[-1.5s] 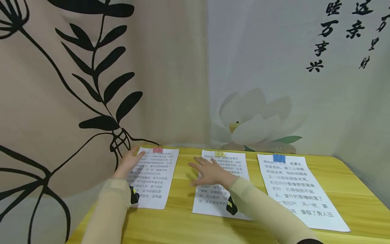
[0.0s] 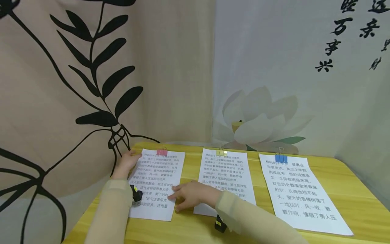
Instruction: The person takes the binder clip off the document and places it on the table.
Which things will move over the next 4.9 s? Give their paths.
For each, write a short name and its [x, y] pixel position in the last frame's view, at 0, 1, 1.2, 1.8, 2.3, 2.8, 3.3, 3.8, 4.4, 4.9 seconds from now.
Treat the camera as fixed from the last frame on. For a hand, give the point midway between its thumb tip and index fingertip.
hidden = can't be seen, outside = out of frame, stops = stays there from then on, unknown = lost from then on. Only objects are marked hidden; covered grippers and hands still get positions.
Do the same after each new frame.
pink binder clip: [162, 152] [161, 158] [161, 158] [164, 160] [167, 159] stops
white printed document: [156, 184] [157, 193] stops
left hand: [134, 153] [139, 158] [139, 158] [143, 156] [146, 154] [147, 152] stops
right hand: [168, 204] [171, 215] [171, 217] [166, 183] [170, 152] stops

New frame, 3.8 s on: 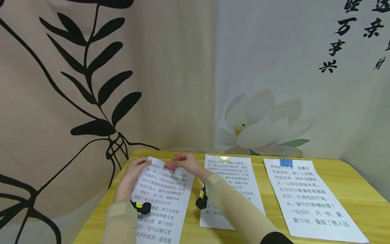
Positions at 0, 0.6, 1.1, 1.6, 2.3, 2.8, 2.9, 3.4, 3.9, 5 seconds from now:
pink binder clip: [171, 166] [170, 166] [171, 166] [173, 164] [185, 156] [195, 160] [196, 164] [191, 181] [191, 185] [190, 185]
white printed document: [162, 202] [162, 201] [161, 202] [160, 202] [159, 202] [154, 195] [155, 192] [153, 195] [155, 197] [155, 200]
left hand: [148, 160] [148, 160] [149, 160] [148, 161] [146, 160] [138, 152] [137, 150] [137, 155] [139, 157] [136, 162]
right hand: [170, 161] [171, 160] [170, 160] [172, 157] [186, 149] [193, 152] [192, 156] [186, 171] [185, 176] [185, 176]

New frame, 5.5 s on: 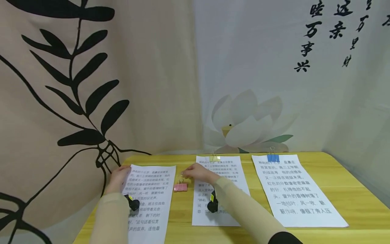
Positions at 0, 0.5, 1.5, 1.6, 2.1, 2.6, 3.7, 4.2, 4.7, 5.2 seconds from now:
left hand: [128, 167] [132, 154] [193, 147] [195, 150] [195, 155] [197, 158] stops
right hand: [179, 174] [201, 157] [217, 152] [217, 153] [217, 157] [218, 158] [212, 152] stops

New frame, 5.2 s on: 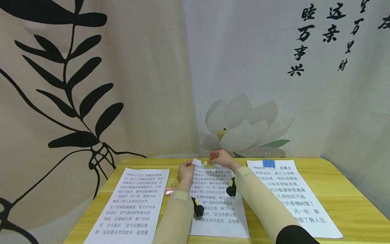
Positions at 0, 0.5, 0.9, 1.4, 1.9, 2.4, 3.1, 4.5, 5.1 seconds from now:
yellow binder clip: [209, 163] [209, 163] [210, 160] [211, 154] [218, 151] [228, 160] [235, 181] [240, 188] [240, 188]
white printed document: [216, 197] [217, 198] [217, 197] [217, 196] [217, 197] [213, 198] [207, 206] [206, 207] [209, 204]
left hand: [190, 163] [190, 163] [190, 163] [190, 163] [190, 163] [188, 163] [180, 173] [181, 172] [188, 155]
right hand: [205, 158] [204, 159] [206, 155] [208, 149] [215, 144] [224, 152] [229, 171] [235, 181] [237, 174]

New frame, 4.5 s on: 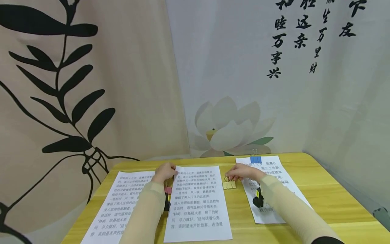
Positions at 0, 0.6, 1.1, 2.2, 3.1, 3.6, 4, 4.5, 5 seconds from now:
left hand: [173, 172] [180, 156] [212, 147] [241, 159] [240, 164] stops
right hand: [224, 177] [226, 171] [242, 159] [256, 166] [259, 161] [254, 151] stops

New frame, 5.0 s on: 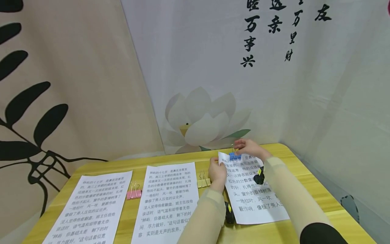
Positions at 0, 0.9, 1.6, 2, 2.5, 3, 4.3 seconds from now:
blue binder clip: [235, 155] [237, 155] [239, 149] [240, 139] [248, 142] [258, 147] [272, 171]
left hand: [216, 160] [217, 161] [217, 161] [217, 161] [218, 161] [221, 162] [211, 172]
right hand: [231, 148] [231, 148] [236, 142] [240, 133] [245, 133] [253, 136] [263, 161]

